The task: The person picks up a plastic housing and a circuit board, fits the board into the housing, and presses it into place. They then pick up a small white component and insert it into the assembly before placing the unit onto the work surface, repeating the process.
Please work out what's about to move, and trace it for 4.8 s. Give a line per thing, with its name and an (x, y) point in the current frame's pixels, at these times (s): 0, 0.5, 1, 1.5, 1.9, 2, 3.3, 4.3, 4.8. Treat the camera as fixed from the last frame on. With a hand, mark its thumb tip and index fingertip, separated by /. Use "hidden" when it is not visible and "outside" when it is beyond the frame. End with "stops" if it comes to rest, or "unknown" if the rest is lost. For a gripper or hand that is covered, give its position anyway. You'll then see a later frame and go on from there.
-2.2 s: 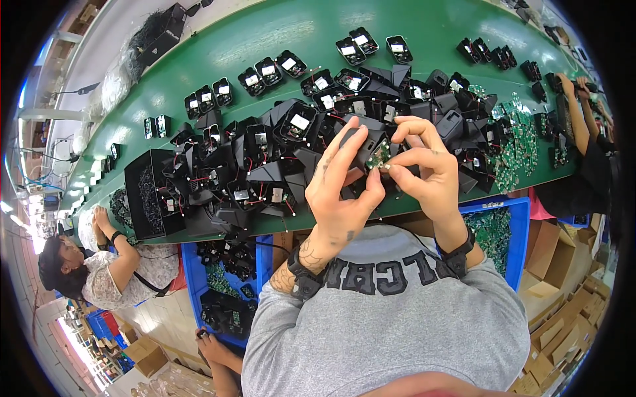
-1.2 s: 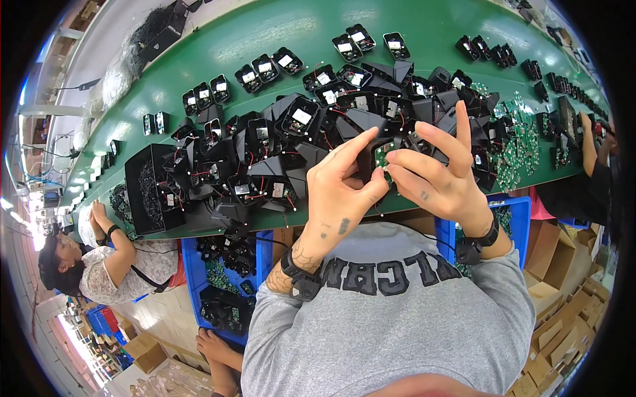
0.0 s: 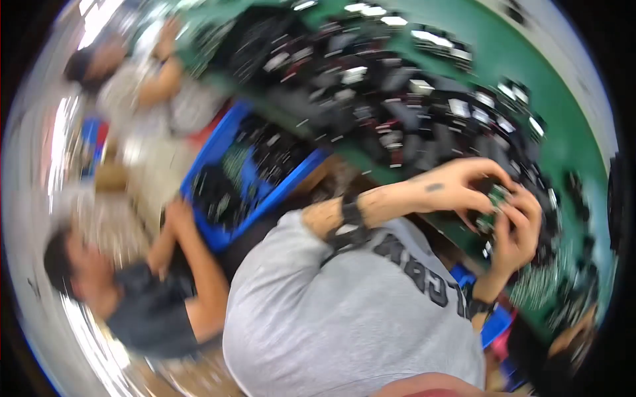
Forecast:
black plastic housing: (489, 201) (451, 176) (411, 149) (416, 140) (451, 135) (462, 139) (471, 158) (495, 159) (491, 154)
green circuit board: (494, 203) (457, 170) (419, 144) (418, 143) (456, 138) (468, 143) (485, 164) (498, 167) (496, 161)
left hand: (488, 212)/(507, 190) (444, 193)/(455, 168) (411, 174)/(413, 141) (418, 160)/(409, 131) (449, 160)/(451, 149) (459, 163)/(459, 156) (473, 186)/(478, 200) (487, 175)/(487, 164) (485, 178)/(492, 174)
right hand: (502, 210)/(507, 206) (490, 176)/(487, 176) (456, 145)/(453, 139) (435, 150)/(442, 149) (462, 154)/(466, 158) (471, 155)/(475, 162) (481, 172)/(491, 166) (508, 188)/(524, 177) (495, 182)/(503, 178)

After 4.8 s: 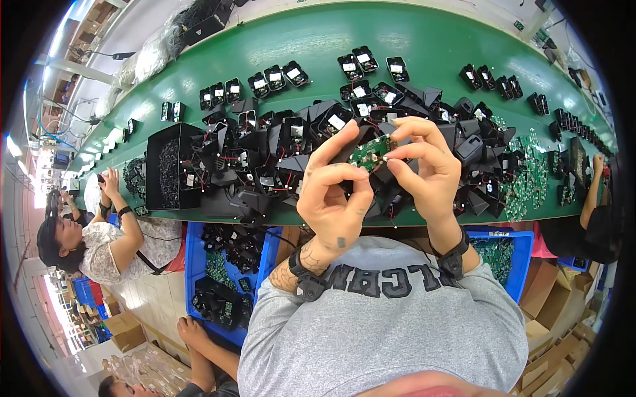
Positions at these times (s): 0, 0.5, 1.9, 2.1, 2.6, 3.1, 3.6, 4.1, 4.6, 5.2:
black plastic housing: (362, 152) (362, 158) (378, 171) (379, 174) (377, 177) (373, 171) (384, 172) (394, 173) (376, 176) (302, 136)
green circuit board: (371, 154) (377, 156) (394, 164) (396, 167) (391, 169) (382, 167) (392, 175) (403, 173) (393, 177) (311, 140)
left hand: (370, 176)/(366, 172) (380, 180)/(378, 181) (393, 198)/(402, 203) (395, 200)/(404, 205) (393, 200)/(406, 205) (381, 187)/(393, 200) (385, 194)/(391, 204) (389, 190)/(395, 185) (379, 199)/(388, 197) (298, 152)/(288, 135)
right hand: (387, 167)/(390, 159) (384, 169)/(389, 166) (400, 179)/(414, 177) (400, 179)/(414, 178) (395, 181)/(407, 179) (389, 176)/(397, 171) (399, 182)/(405, 170) (408, 187)/(426, 174) (400, 194)/(400, 182) (340, 122)/(333, 105)

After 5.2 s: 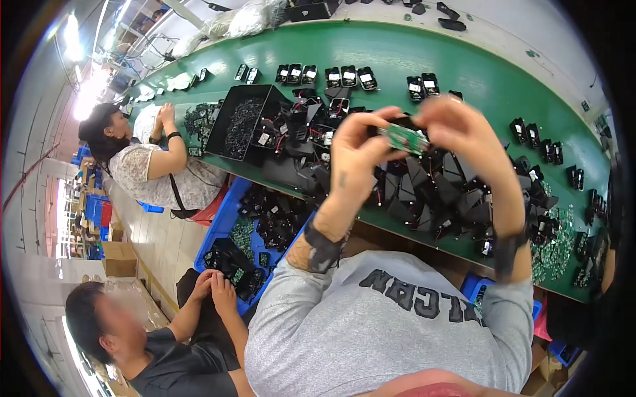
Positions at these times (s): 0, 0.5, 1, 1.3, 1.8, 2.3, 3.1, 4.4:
black plastic housing: (399, 133) (417, 178) (441, 189) (442, 189) (454, 198) (460, 196) (461, 199) (466, 202)
green circuit board: (405, 139) (424, 185) (445, 200) (452, 208) (467, 206) (464, 197) (469, 207) (466, 203)
left hand: (392, 144)/(390, 127) (413, 184)/(414, 145) (438, 210)/(434, 156) (440, 204)/(439, 158) (442, 183)/(448, 161) (445, 180)/(452, 163) (461, 213)/(471, 177) (449, 210)/(467, 162)
right hand: (433, 133)/(429, 118) (443, 217)/(443, 202) (457, 233)/(464, 213) (460, 245)/(471, 226) (461, 236)/(479, 215) (460, 221)/(474, 190) (460, 234)/(488, 193) (463, 224)/(474, 205)

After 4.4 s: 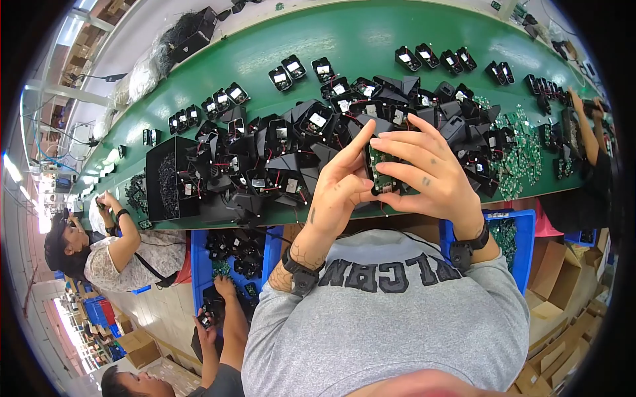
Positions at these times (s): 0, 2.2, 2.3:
black plastic housing: (383, 168) (240, 69) (231, 73)
green circuit board: (383, 169) (240, 69) (231, 72)
left hand: (365, 186)/(369, 125) (234, 71)/(236, 54) (227, 68)/(230, 55)
right hand: (392, 191)/(388, 169) (534, 132)/(533, 130) (532, 128)/(531, 127)

